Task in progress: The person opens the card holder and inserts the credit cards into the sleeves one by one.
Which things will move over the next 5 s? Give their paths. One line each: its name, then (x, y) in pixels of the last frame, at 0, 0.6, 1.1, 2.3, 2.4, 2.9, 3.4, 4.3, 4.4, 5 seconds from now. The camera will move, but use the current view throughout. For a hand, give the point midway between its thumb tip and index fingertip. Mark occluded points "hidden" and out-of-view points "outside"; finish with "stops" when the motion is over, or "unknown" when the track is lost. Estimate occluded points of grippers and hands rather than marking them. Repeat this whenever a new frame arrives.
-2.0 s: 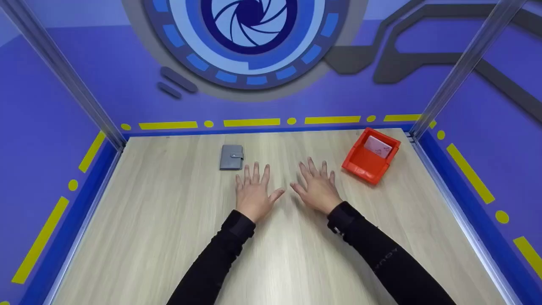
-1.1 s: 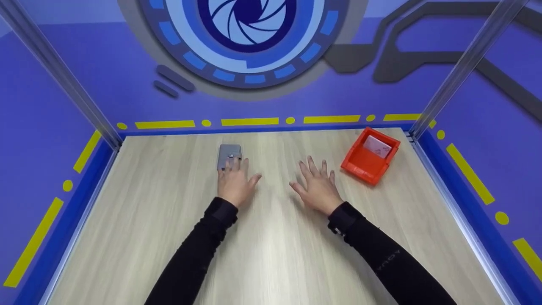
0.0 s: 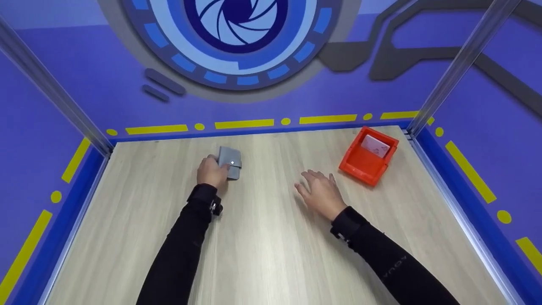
gray card holder: (229, 163) (259, 168) (276, 180) (284, 180) (283, 179) (284, 179) (286, 180) (291, 182) stops
left hand: (227, 165) (255, 168) (273, 183) (283, 185) (282, 185) (280, 182) (279, 181) (287, 181) (292, 183) (287, 187)
right hand: (303, 182) (302, 186) (294, 191) (298, 187) (300, 185) (303, 180) (301, 181) (302, 184) stops

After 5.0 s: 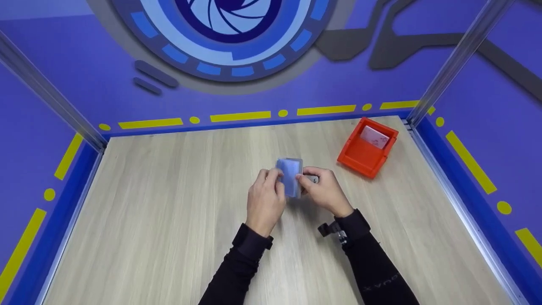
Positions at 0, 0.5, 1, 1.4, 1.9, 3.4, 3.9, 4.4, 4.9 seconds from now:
gray card holder: (290, 177) (289, 177) (287, 178) (288, 180) (290, 185) (285, 195) stops
left hand: (284, 181) (292, 187) (284, 184) (274, 184) (275, 185) (269, 195) stops
right hand: (299, 179) (297, 181) (300, 180) (306, 180) (308, 182) (307, 193) (307, 186) (298, 180) (301, 187)

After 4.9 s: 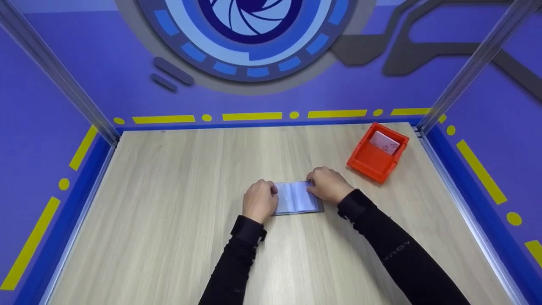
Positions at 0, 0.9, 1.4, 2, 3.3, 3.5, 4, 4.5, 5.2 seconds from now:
right hand: (309, 189) (312, 187) (301, 183) (287, 187) (348, 155) (375, 144) (398, 146) stops

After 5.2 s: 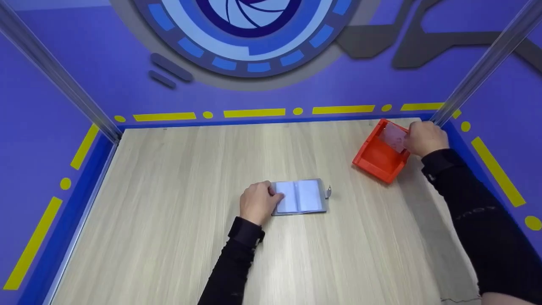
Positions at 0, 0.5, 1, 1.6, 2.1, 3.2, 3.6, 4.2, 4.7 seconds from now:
pale pink credit card: (395, 137) (378, 120) (320, 153) (304, 189) (303, 191) (293, 194) (290, 194) (288, 195) (284, 196)
right hand: (410, 142) (388, 135) (334, 170) (319, 199) (319, 202) (311, 204) (308, 205) (306, 205) (301, 207)

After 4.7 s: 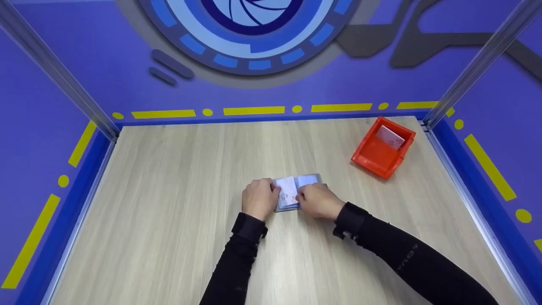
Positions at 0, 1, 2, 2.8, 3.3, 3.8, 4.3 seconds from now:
right hand: (302, 203) (316, 188) (311, 182) (314, 181) (315, 180) (313, 178) (306, 176)

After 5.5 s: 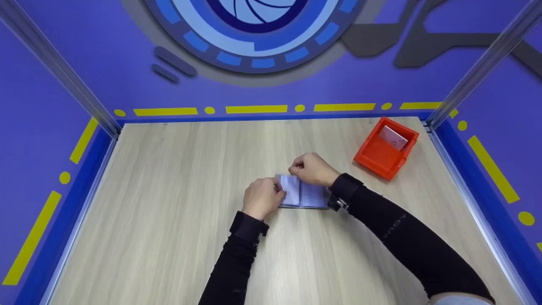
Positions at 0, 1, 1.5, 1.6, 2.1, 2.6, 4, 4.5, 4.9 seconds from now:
pale pink credit card: (393, 138) (393, 138) (393, 138) (393, 138) (392, 137) (392, 136) (389, 136) (398, 136) (371, 134)
right hand: (295, 175) (371, 135) (409, 137) (408, 141) (407, 145) (407, 142) (405, 141) (415, 138) (388, 138)

